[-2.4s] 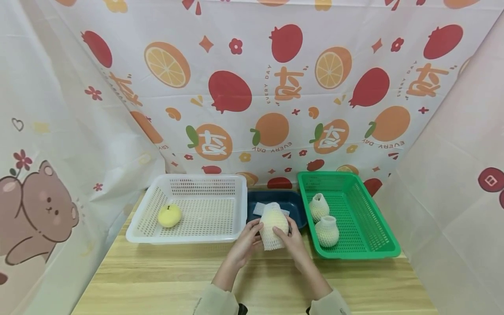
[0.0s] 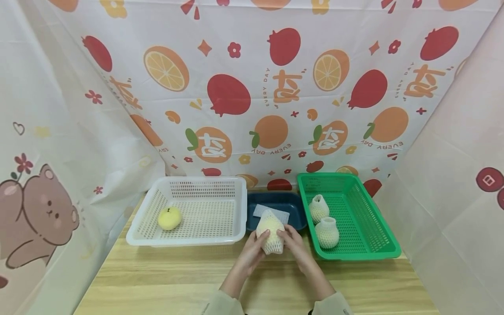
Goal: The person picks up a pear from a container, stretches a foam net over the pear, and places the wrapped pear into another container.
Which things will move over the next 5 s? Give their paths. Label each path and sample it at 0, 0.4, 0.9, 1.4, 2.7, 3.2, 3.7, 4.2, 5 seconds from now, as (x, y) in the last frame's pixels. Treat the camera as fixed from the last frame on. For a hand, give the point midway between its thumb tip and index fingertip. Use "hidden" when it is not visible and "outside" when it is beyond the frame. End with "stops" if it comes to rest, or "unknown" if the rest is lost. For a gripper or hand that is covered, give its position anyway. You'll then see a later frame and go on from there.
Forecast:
pear in white foam net: (271, 230) (272, 234) (277, 234) (288, 227) (331, 219) (339, 220) (347, 218) (362, 210) (355, 230)
left hand: (252, 230) (250, 233) (251, 232) (259, 235) (299, 243) (303, 243) (306, 245) stops
right hand: (266, 228) (266, 232) (270, 232) (282, 224) (326, 219) (333, 220) (340, 217) (358, 205) (346, 227)

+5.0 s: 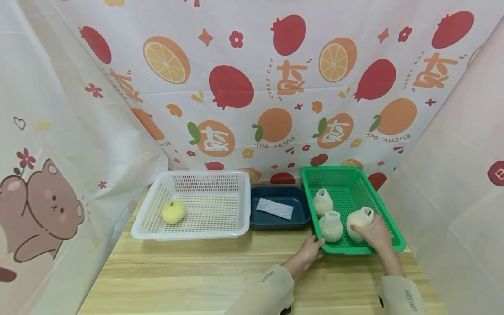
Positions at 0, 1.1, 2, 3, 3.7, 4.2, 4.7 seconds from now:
pear in white foam net: (360, 225) (356, 230) (351, 232) (356, 232) stops
left hand: (311, 239) (311, 239) (309, 238) (228, 228) (181, 228) (154, 211) (155, 212)
right hand: (350, 222) (348, 226) (330, 216) (249, 224) (230, 226) stops

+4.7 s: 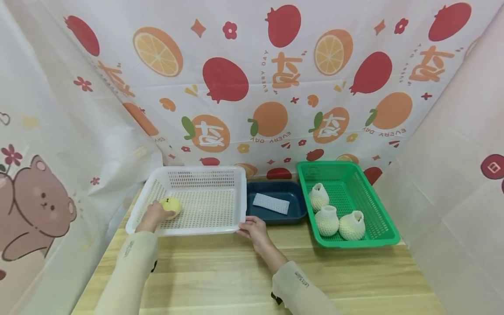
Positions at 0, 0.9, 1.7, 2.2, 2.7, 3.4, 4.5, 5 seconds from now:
yellow pear: (171, 207) (177, 212) (190, 199) (204, 193) (230, 198) (255, 221) (272, 251) (274, 255)
left hand: (150, 209) (165, 210) (177, 197) (190, 190) (216, 198) (242, 220) (258, 253) (260, 257)
right hand: (227, 222) (227, 222) (227, 222) (232, 214) (226, 199) (245, 219) (260, 251) (262, 255)

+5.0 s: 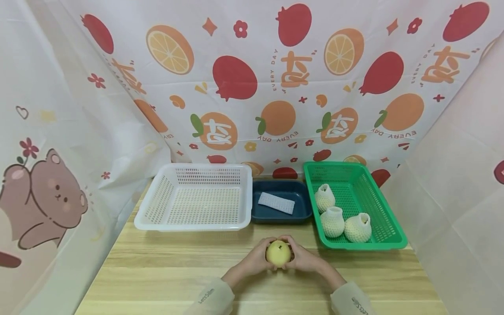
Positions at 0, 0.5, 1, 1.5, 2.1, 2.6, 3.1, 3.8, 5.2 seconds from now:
left hand: (264, 255) (264, 257) (259, 250) (241, 222) (238, 216) (248, 218) (247, 219) (247, 218) (261, 220)
right hand: (266, 254) (266, 256) (265, 256) (265, 256) (266, 255) (272, 236) (269, 211) (264, 210) (271, 207)

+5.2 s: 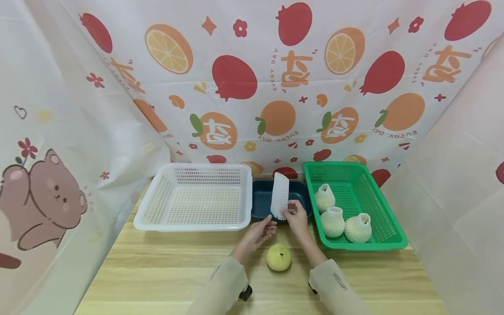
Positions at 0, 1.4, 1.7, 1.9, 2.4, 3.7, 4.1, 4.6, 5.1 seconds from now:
white foam net: (280, 196) (276, 236) (279, 230) (280, 238) (287, 237) (280, 253) (278, 255) stops
left hand: (261, 221) (255, 234) (252, 230) (253, 230) (265, 239) (257, 242) (254, 244) (253, 245) (252, 248)
right hand: (271, 208) (272, 230) (276, 228) (272, 231) (276, 229) (272, 241) (273, 242) (274, 244) (276, 247)

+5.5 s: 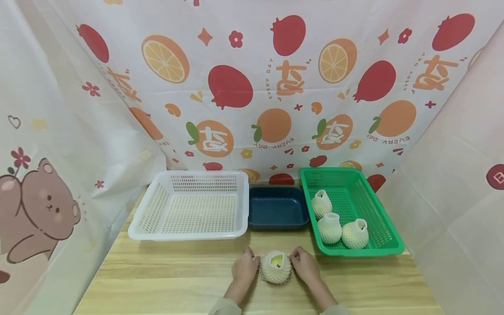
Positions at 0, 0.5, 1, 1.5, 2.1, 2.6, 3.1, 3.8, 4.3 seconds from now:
yellow pear: (276, 267) (277, 266) (266, 231) (269, 234) (270, 232) (273, 231) (271, 229) (275, 230) (271, 219)
white foam net: (276, 267) (277, 266) (266, 229) (269, 232) (270, 231) (273, 231) (271, 230) (275, 230) (271, 219)
left hand: (245, 260) (262, 266) (248, 228) (253, 225) (253, 227) (249, 225) (250, 227) (257, 226) (249, 217)
right hand: (278, 258) (274, 261) (265, 237) (259, 239) (265, 241) (264, 240) (266, 230) (270, 224) (268, 220)

